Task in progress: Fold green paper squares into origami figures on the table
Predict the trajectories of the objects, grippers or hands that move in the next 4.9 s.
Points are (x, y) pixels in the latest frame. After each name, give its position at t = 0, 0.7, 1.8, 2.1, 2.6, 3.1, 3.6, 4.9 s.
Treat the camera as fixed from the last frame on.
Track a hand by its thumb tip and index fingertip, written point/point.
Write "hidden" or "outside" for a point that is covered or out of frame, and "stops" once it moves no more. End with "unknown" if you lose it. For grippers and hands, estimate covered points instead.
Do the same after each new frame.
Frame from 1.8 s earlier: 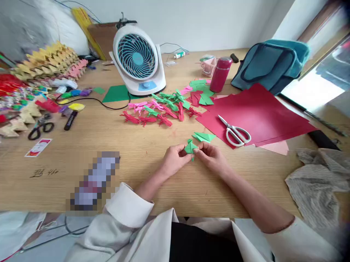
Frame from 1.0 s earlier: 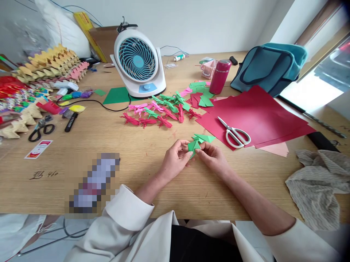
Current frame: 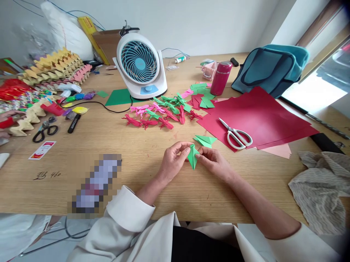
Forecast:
left hand: (192, 149)/(193, 146) (191, 150)/(187, 153) (189, 149)/(186, 155) (187, 146)/(188, 152) (187, 146)/(188, 152) (190, 148)/(187, 152) (186, 149)/(185, 154) (192, 149)/(187, 152)

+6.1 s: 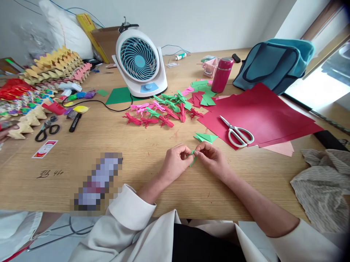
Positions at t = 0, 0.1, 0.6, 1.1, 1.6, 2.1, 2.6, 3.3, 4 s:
green folded paper figure: (192, 156) (193, 155) (194, 156) (195, 155) (195, 156) (195, 155) (194, 157) (192, 149) (192, 147)
left hand: (194, 155)/(189, 159) (195, 154)/(190, 158) (195, 153)/(190, 158) (194, 154)/(190, 158) (195, 154)/(190, 158) (195, 155)/(190, 160) (196, 153)/(190, 157) (195, 148)/(190, 149) (196, 149)/(191, 152)
right hand: (195, 152)/(197, 154) (196, 151)/(198, 153) (197, 152)/(197, 152) (198, 152)/(197, 153) (199, 148)/(198, 152) (194, 152)/(195, 155) (200, 144)/(196, 150) (193, 152)/(197, 153) (188, 158)/(198, 162)

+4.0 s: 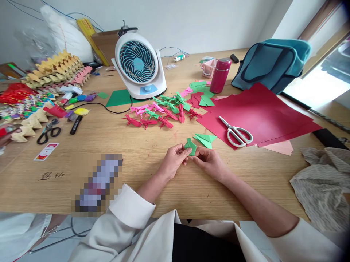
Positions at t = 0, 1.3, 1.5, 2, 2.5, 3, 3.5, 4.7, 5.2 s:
green folded paper figure: (191, 147) (194, 147) (195, 148) (192, 152) (194, 148) (195, 149) (198, 150) (194, 160) (195, 160)
left hand: (195, 149)/(190, 153) (191, 152)/(192, 143) (191, 151)/(194, 145) (191, 147)/(194, 145) (197, 157)/(194, 141) (191, 156)/(195, 157) (191, 160)/(197, 152) (198, 151)/(199, 160) (198, 151)/(197, 163)
right hand: (187, 158)/(197, 163) (196, 148)/(200, 150) (196, 149)/(200, 144) (195, 151)/(196, 147) (198, 145)/(201, 146) (197, 147)/(202, 148) (195, 147)/(201, 149) (198, 150)/(199, 150) (199, 149)/(202, 152)

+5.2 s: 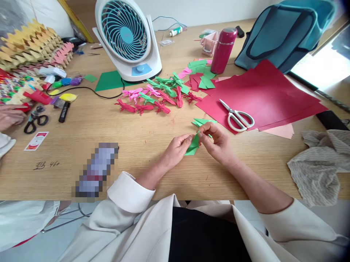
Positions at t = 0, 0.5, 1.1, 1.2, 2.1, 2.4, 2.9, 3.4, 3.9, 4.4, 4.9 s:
green folded paper figure: (193, 146) (194, 147) (193, 148) (192, 147) (194, 143) (192, 144) (193, 145) (191, 141) (191, 139) stops
left hand: (197, 135)/(195, 148) (199, 138)/(204, 145) (203, 144)/(203, 146) (202, 142)/(202, 144) (196, 139)/(194, 136) (192, 139)/(193, 138) (193, 140)/(190, 138) (192, 134)/(188, 138) (189, 134)/(186, 137) (191, 135)/(190, 136) (191, 136)/(190, 139)
right hand: (198, 133)/(201, 137) (201, 133)/(201, 138) (201, 137)/(200, 141) (201, 137)/(199, 140) (197, 138)/(198, 139) (196, 139)/(195, 138) (196, 140)/(193, 140) (195, 143)/(189, 143) (201, 133)/(202, 126) (192, 139)/(197, 138) (193, 137)/(197, 138)

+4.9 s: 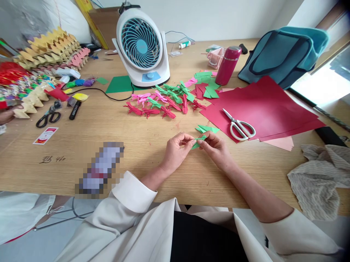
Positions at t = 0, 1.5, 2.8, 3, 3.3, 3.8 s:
green folded paper figure: (198, 143) (204, 141) (194, 141) (192, 140) (190, 140) (193, 134)
left hand: (195, 141)/(194, 144) (194, 143)/(191, 149) (194, 139)/(187, 145) (191, 137)/(185, 144) (191, 136)/(183, 142) (198, 140)/(190, 146)
right hand: (198, 142)/(201, 143) (204, 136)/(206, 138) (189, 151)/(197, 153) (189, 151)/(198, 153) (190, 151)/(200, 154) (193, 144)/(200, 152)

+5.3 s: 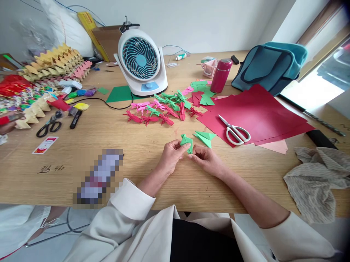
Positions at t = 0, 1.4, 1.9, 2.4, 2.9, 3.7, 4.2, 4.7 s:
green folded paper figure: (187, 143) (190, 154) (191, 160) (191, 157) (193, 156) (192, 152) stops
left hand: (193, 145)/(186, 150) (189, 144)/(182, 156) (195, 172)/(193, 156) (190, 164)/(192, 159) (190, 164)/(191, 162) (187, 165)/(194, 159) stops
right hand: (187, 156)/(197, 161) (196, 154)/(191, 152) (195, 157)/(194, 158) (196, 157)/(196, 159) (197, 154)/(195, 149) (196, 152)/(194, 153) (203, 159)/(194, 159) (201, 166)/(193, 160)

